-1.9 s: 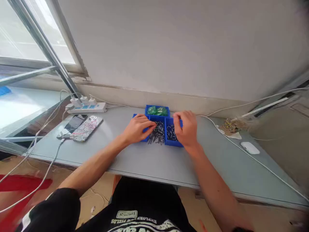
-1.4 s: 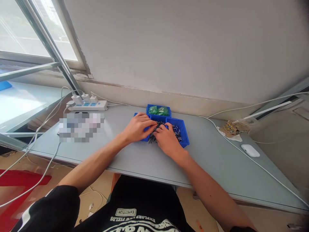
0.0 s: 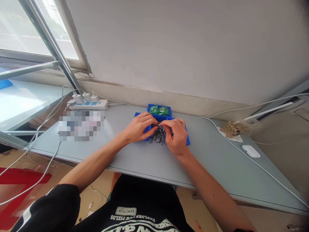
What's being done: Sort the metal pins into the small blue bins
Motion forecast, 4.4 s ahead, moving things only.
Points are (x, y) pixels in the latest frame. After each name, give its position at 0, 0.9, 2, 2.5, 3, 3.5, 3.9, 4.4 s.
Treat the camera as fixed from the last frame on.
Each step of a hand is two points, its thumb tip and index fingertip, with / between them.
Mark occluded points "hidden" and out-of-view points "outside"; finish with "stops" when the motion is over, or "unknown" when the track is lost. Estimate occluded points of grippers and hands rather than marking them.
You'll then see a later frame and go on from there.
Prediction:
metal pin: (159, 124) (158, 124) (159, 124) (160, 123) (188, 111) (176, 117) hidden hidden
left hand: (157, 128)/(158, 128) (156, 126)/(157, 127) (156, 126)/(157, 127) (156, 126)/(156, 127) (159, 140)/(154, 137) (156, 139)/(154, 137) (155, 138)/(154, 137) (155, 122)/(154, 123)
right hand: (164, 124)/(160, 125) (159, 126)/(157, 126) (160, 125)/(158, 124) (164, 123)/(163, 128) (198, 114)/(191, 117) (181, 117)/(176, 119) (174, 120)/(171, 123) (164, 124)/(160, 124)

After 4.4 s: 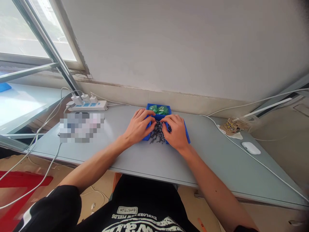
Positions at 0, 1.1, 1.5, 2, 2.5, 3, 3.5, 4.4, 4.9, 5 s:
left hand: (155, 122)/(154, 123) (156, 125)/(157, 126) (156, 125)/(156, 126) (156, 125)/(156, 126) (157, 124)/(156, 126) (157, 125)/(156, 126) (157, 125)/(157, 126) (157, 125)/(156, 127) (160, 130)/(159, 131) (160, 133)/(159, 133)
right hand: (164, 123)/(160, 123) (159, 124)/(158, 126) (159, 125)/(158, 124) (160, 124)/(158, 124) (160, 123)/(159, 126) (160, 123)/(159, 125) (161, 123)/(159, 126) (161, 123)/(159, 127) (183, 112)/(181, 120) (184, 111)/(183, 121)

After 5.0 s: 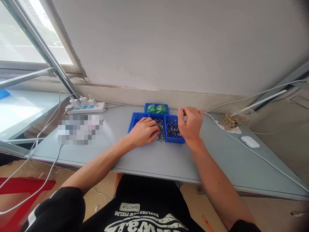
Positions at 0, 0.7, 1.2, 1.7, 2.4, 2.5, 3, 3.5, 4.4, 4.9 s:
left hand: (158, 132)/(158, 132) (157, 137)/(154, 137) (155, 138)/(153, 137) (153, 125)/(154, 127) (156, 125)/(155, 128) (156, 125)/(155, 127) (156, 124)/(156, 125) stops
right hand: (181, 109)/(181, 119) (168, 115)/(170, 124) (166, 116)/(169, 125) (162, 121)/(161, 125) (159, 123)/(157, 126) (159, 123)/(157, 126) (159, 123)/(158, 125) stops

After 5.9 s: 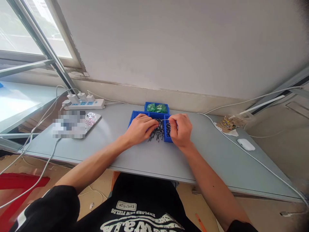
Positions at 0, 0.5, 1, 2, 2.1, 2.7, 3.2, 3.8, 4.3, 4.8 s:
metal pin: (164, 120) (178, 110) hidden hidden hidden hidden hidden hidden hidden hidden
left hand: (157, 125)/(158, 126) (155, 138)/(159, 138) (155, 139)/(156, 142) (155, 123)/(157, 123) (156, 122)/(156, 122) (156, 122)/(157, 123) (156, 123)/(156, 123) (156, 123)/(157, 124) (155, 124)/(156, 125) (156, 125)/(155, 126)
right hand: (172, 118)/(169, 123) (181, 115)/(178, 110) (167, 119)/(163, 118) (159, 123)/(156, 126) stops

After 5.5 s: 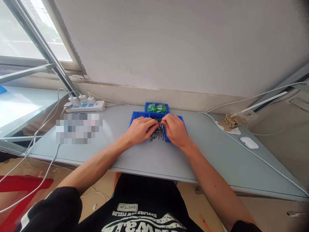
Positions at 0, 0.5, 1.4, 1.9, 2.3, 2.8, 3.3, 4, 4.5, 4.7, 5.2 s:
metal pin: (160, 122) (190, 108) hidden hidden hidden hidden hidden hidden hidden hidden hidden
left hand: (158, 126)/(157, 126) (157, 132)/(154, 132) (154, 137)/(152, 136) (159, 129)/(158, 131) (158, 126)/(158, 127) (157, 123)/(157, 124) (154, 122)/(156, 124) (154, 123)/(155, 125) stops
right hand: (163, 121)/(162, 125) (191, 110)/(187, 111) (173, 115)/(171, 118) (162, 122)/(162, 126) (160, 126)/(159, 128) (158, 127)/(157, 129) (162, 122)/(160, 123) (160, 123)/(160, 124) (160, 124)/(159, 120) (161, 123)/(160, 124) (160, 123)/(161, 125)

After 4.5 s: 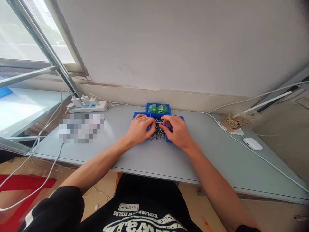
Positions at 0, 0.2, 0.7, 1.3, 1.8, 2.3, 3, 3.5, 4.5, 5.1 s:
right hand: (161, 125)/(160, 121) (162, 124)/(162, 125) (161, 123)/(162, 126) (161, 124)/(161, 125) (160, 125)/(160, 123) (160, 125)/(160, 126) (159, 126)/(160, 125) (160, 126)/(159, 125) (159, 126)/(158, 124) (161, 123)/(160, 127)

